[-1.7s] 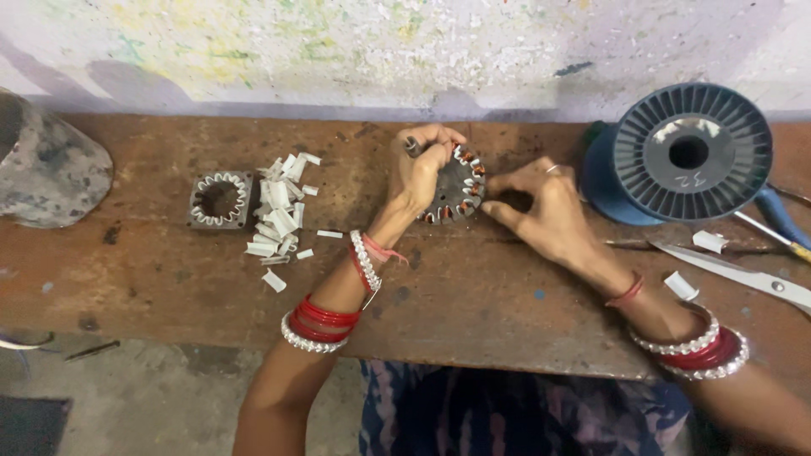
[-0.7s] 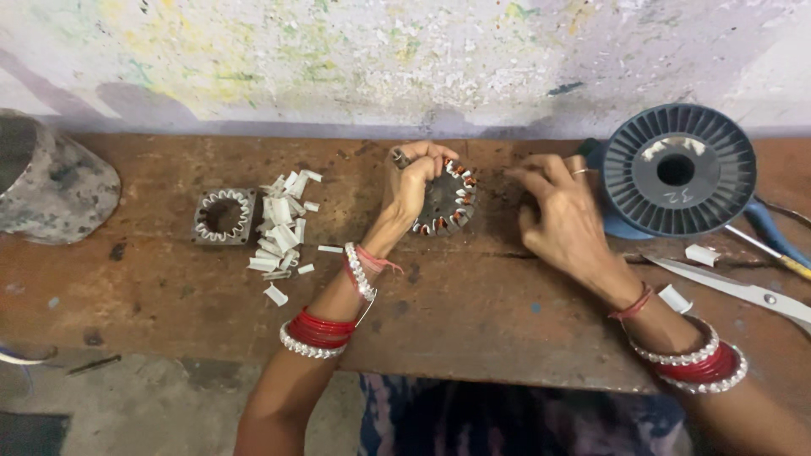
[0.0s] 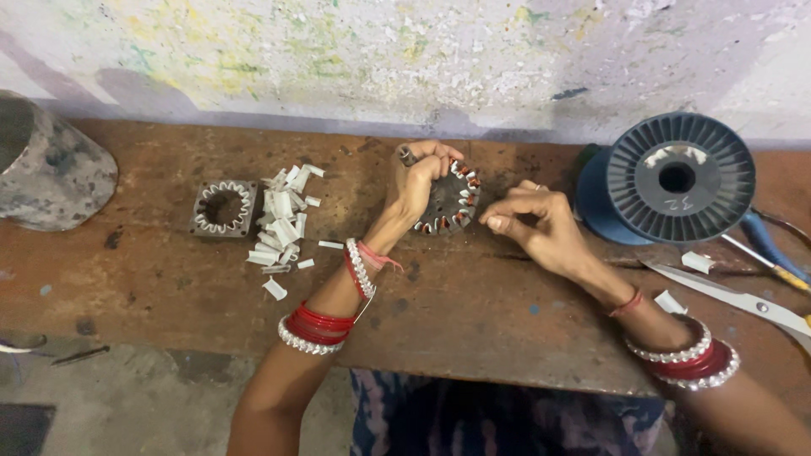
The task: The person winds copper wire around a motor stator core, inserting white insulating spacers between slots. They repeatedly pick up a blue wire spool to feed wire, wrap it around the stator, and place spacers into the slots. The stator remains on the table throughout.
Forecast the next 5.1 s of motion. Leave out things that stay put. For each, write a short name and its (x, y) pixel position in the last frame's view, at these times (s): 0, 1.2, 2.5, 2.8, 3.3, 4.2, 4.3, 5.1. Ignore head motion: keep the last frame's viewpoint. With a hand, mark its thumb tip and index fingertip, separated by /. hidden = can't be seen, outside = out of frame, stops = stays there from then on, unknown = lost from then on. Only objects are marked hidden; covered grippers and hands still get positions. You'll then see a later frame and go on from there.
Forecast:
thin copper wire: (480, 220) hidden (493, 219) (485, 222) (489, 219) (496, 214) (496, 211) (496, 190)
right hand: (489, 224)/(485, 217) (548, 200)/(531, 191) (504, 226)/(501, 219) (495, 232)/(495, 228) (535, 198)/(524, 178) (506, 220)/(505, 213) (521, 212)/(515, 205) (501, 194)/(504, 192)

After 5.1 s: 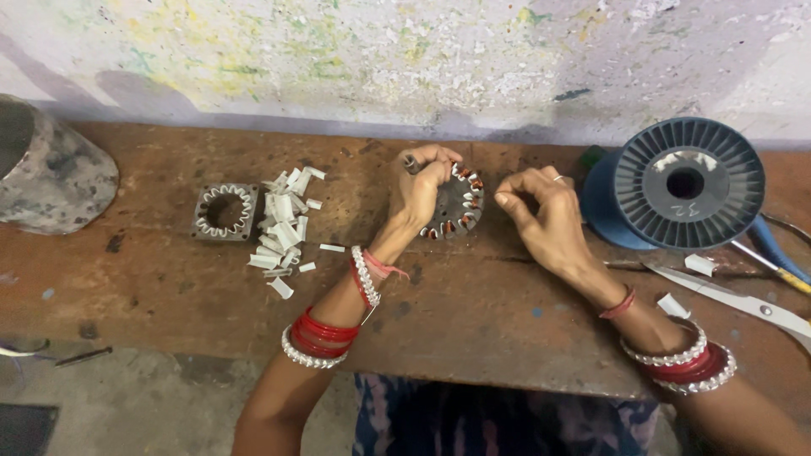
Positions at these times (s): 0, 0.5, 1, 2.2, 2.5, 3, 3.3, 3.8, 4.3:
thin copper wire: (495, 194) (500, 208) hidden (492, 210) (493, 205) (492, 219) (491, 216) (490, 211) (484, 222)
right hand: (500, 198)/(504, 195) (506, 213)/(506, 208) (507, 223)/(506, 219) (496, 215)/(501, 209) (501, 211)/(503, 204) (499, 221)/(499, 214) (529, 205)/(522, 203) (492, 215)/(495, 207) (496, 228)/(497, 224)

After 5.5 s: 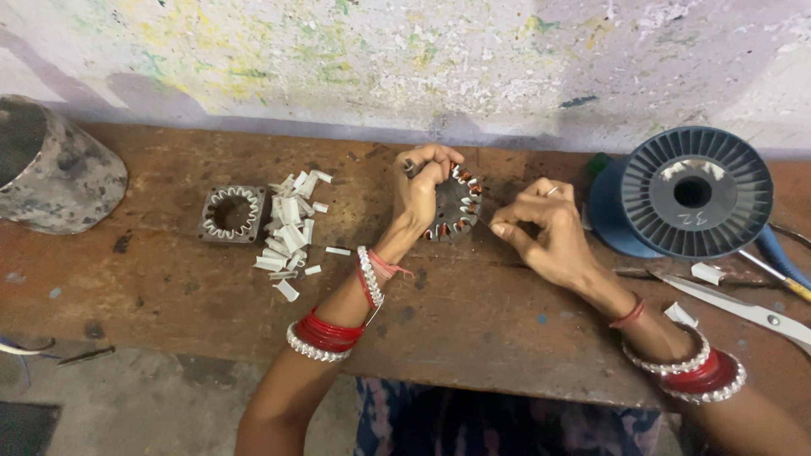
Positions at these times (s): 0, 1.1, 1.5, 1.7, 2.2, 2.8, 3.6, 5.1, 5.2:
right hand: (496, 230)/(497, 223) (489, 227)/(495, 205) (491, 219)/(492, 211) (500, 224)/(500, 221) (507, 215)/(508, 187) (496, 227)/(494, 224) (495, 219)/(498, 211) (488, 227)/(489, 212) (492, 219)/(493, 214)

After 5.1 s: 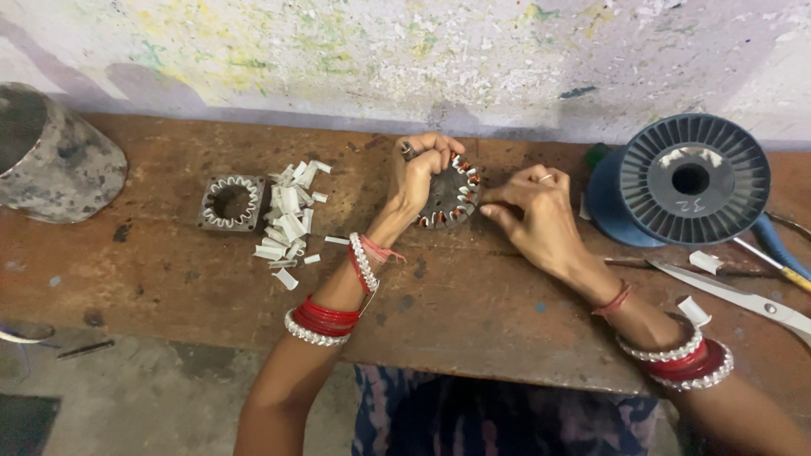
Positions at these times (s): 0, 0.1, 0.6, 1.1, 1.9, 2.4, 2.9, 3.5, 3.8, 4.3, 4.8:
right hand: (485, 215)/(487, 200) (489, 207)/(491, 202) (504, 219)/(502, 212) (492, 209)/(491, 183) (495, 221)/(496, 212) (507, 193)/(508, 170) (491, 211)/(494, 207) (512, 199)/(510, 174) (490, 205)/(494, 198) (520, 213)/(514, 208) (493, 209)/(495, 198)

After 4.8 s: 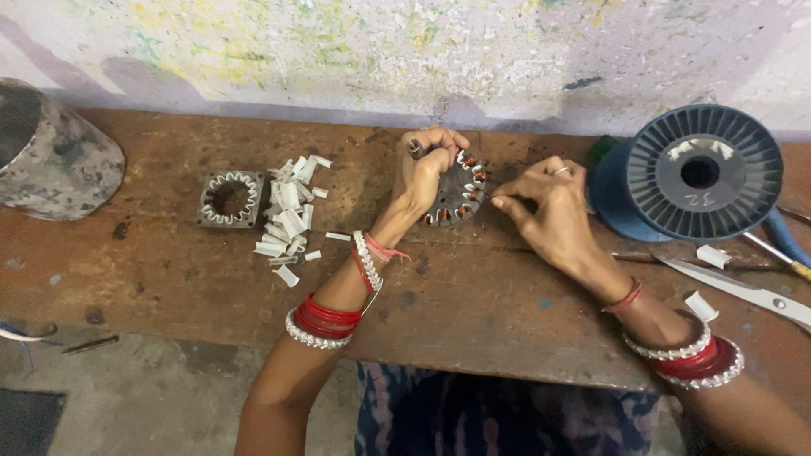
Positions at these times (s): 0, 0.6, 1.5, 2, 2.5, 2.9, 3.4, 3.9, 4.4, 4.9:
right hand: (496, 201)/(498, 190) (517, 208)/(511, 204) (497, 201)/(500, 191) (504, 212)/(502, 205) (524, 208)/(517, 206) (509, 196)/(505, 174) (497, 212)/(498, 207) (523, 194)/(517, 172) (494, 197)/(496, 192) (540, 186)/(535, 182)

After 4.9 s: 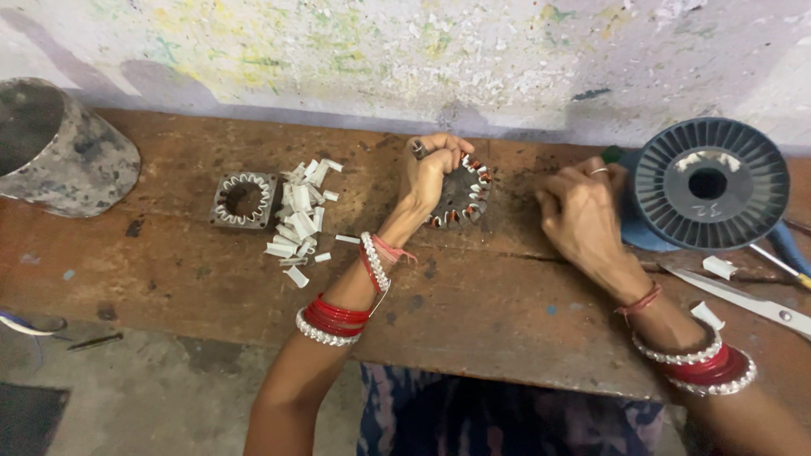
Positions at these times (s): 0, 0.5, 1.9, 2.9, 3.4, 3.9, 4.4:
blue wire spool: (697, 186) (697, 186) (697, 186) (684, 186) (673, 183) (703, 133) (659, 188)
thin copper wire: (500, 199) (502, 195) hidden hidden hidden (660, 237) hidden
left hand: (447, 163)/(448, 170) (451, 165)/(455, 173) (439, 148)/(438, 109) (637, 235)/(630, 218) (644, 241)/(655, 242) (652, 236)/(662, 238) (593, 204)/(605, 196)
right hand: (547, 197)/(543, 193) (506, 200)/(509, 195) (545, 200)/(530, 184) (645, 228)/(698, 129) (627, 219)/(701, 119) (783, 120)/(771, 83) (756, 149)/(700, 136)

